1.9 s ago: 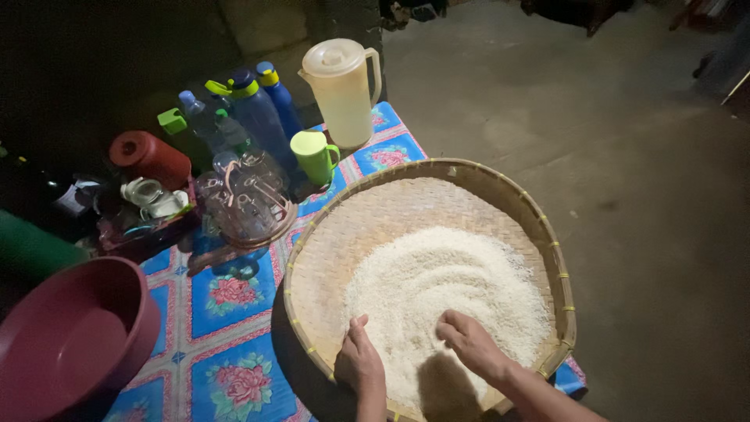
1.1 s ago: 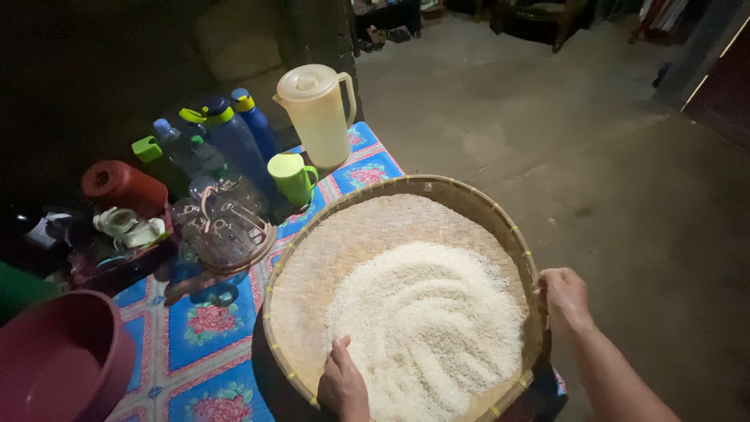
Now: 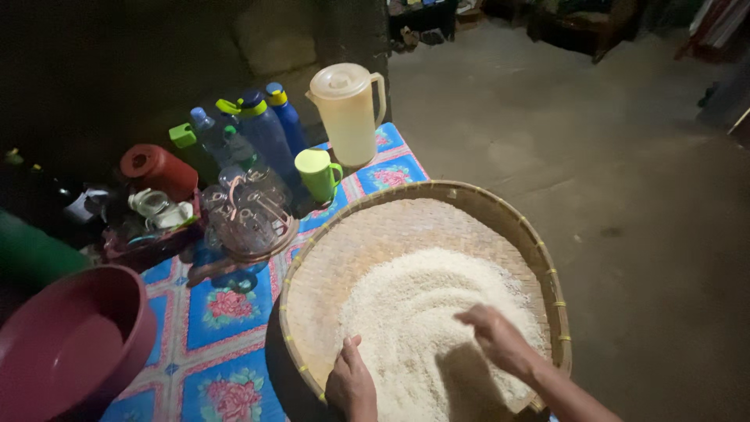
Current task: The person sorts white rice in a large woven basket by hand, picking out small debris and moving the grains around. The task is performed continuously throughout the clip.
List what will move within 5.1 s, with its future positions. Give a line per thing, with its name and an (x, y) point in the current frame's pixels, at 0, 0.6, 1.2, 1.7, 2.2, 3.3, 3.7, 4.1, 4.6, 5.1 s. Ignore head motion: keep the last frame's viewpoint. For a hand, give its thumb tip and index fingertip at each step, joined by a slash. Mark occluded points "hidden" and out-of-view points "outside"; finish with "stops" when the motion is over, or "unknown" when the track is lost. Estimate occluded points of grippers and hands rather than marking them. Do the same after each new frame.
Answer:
pile of white rice: (434, 331) (445, 328) (445, 317) (435, 310) (439, 302) (438, 322) stops
left hand: (346, 341)/(358, 341) (347, 339)/(361, 342) (359, 331)/(365, 339) (353, 336)/(358, 337) (353, 339)/(358, 341) (366, 330)/(372, 328) (376, 330)/(382, 328) stops
right hand: (473, 329)/(452, 322) (453, 406)/(448, 407) (427, 312)/(420, 310) (408, 263)/(404, 261) (397, 269)/(398, 266) (442, 287)/(441, 296) (454, 292)/(459, 301) (460, 286)/(447, 293) (474, 288)/(447, 290) (473, 286)/(447, 289)

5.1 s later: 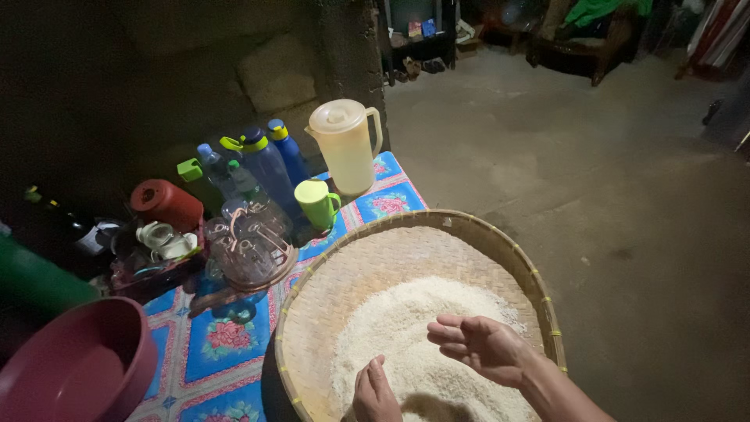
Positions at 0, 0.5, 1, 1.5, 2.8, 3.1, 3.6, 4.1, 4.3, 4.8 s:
pile of white rice: (427, 353) (427, 353) (427, 353) (427, 353) (438, 354) (436, 363) stops
left hand: (372, 363)/(379, 361) (370, 364)/(377, 364) (350, 376)/(360, 377) (339, 379)/(336, 373) (342, 386)/(336, 380) (340, 382)/(336, 380) (338, 382)/(337, 377) (336, 380)/(336, 371) (341, 380)/(341, 376) (340, 380)/(340, 375)
right hand: (465, 316)/(439, 320) (458, 344)/(452, 336) (548, 301)/(541, 294) (449, 307)/(441, 286) (411, 401)/(407, 394) (459, 347)/(456, 352) (447, 354)/(441, 349) (393, 397)/(386, 396) (388, 403)/(388, 402) (395, 386)/(396, 395)

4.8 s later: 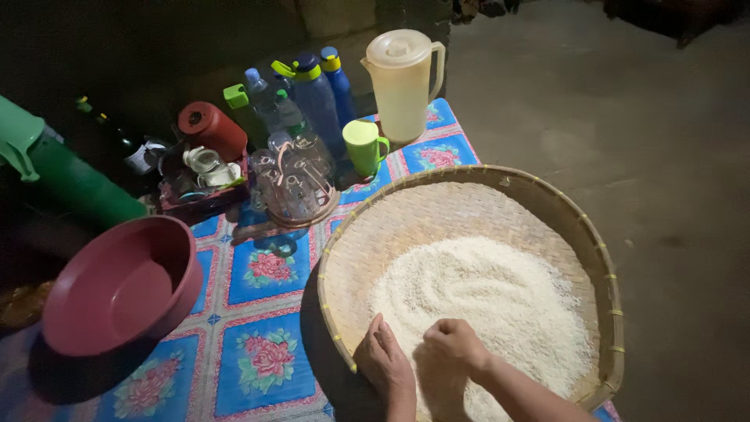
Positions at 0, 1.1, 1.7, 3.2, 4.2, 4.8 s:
right hand: (428, 336)/(427, 344) (468, 341)/(468, 349) (448, 352)/(443, 349) (490, 335)/(464, 332) (504, 334)/(491, 331) (621, 299)/(618, 292)

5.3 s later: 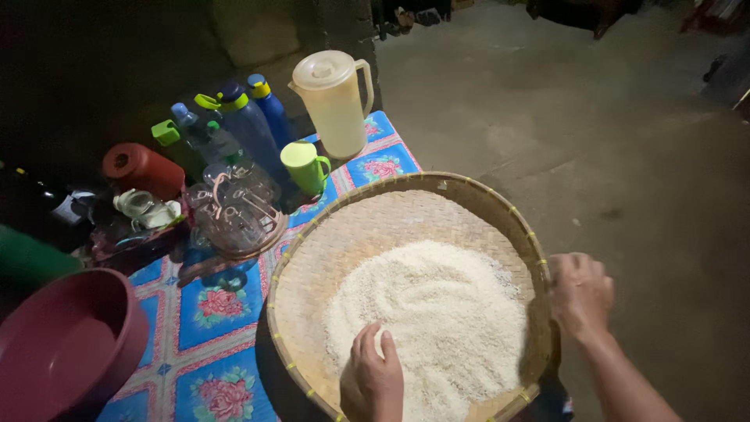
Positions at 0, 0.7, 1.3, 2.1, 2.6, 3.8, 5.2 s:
pile of white rice: (424, 325) (424, 325) (424, 325) (424, 325) (424, 325) (427, 309) (424, 320)
left hand: (383, 331)/(376, 324) (396, 340)/(387, 331) (394, 335)/(385, 329) (389, 333)/(383, 329) (389, 333)/(382, 326) (362, 339)/(355, 332) (345, 338)/(345, 337)
right hand: (557, 283)/(554, 267) (472, 315)/(468, 310) (468, 307)/(471, 316) (471, 300)/(458, 310) (483, 293)/(451, 308) (423, 263)/(420, 252) (507, 296)/(514, 288)

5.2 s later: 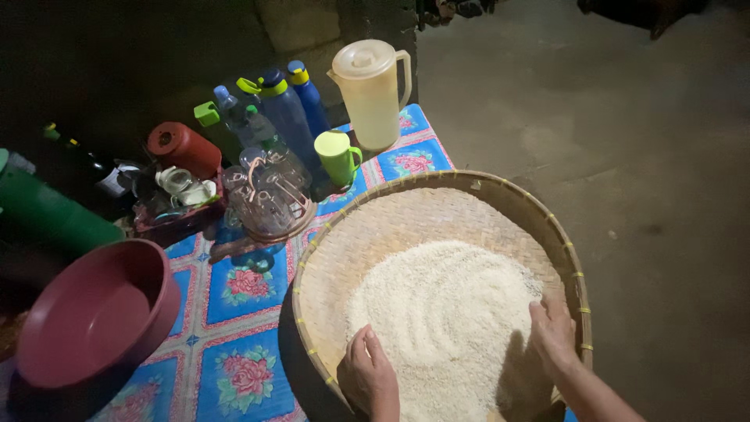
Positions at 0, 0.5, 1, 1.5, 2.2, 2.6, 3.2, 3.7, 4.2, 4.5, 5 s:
right hand: (534, 305)/(542, 297) (484, 302)/(490, 293) (412, 347)/(404, 331) (505, 411)/(514, 421) (491, 329)/(473, 306) (482, 417)/(474, 421) (450, 318)/(440, 306) (433, 405)/(422, 398) (389, 378)/(379, 360) (388, 322)/(388, 314) (485, 276)/(491, 260)

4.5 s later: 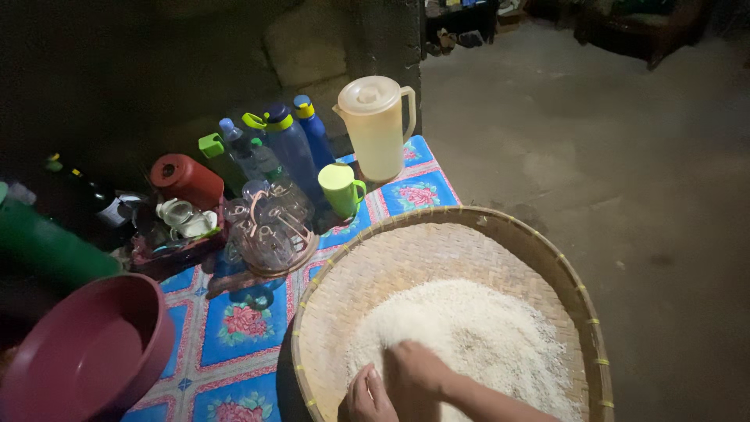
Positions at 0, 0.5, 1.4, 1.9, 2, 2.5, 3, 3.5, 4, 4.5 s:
left hand: (371, 372)/(370, 367) (379, 366)/(381, 363) (379, 377)/(377, 376) (379, 379)/(379, 377) (377, 377)/(376, 374) (360, 382)/(362, 377) (352, 388)/(341, 380) (365, 390)/(349, 380) stops
right hand: (393, 368)/(394, 358) (496, 319)/(501, 300) (451, 340)/(453, 321) (485, 388)/(466, 377) (504, 365)/(488, 354) (499, 359)/(490, 348) outside/(372, 415) (373, 418)/(359, 392) (404, 366)/(399, 327) (505, 371)/(501, 343)

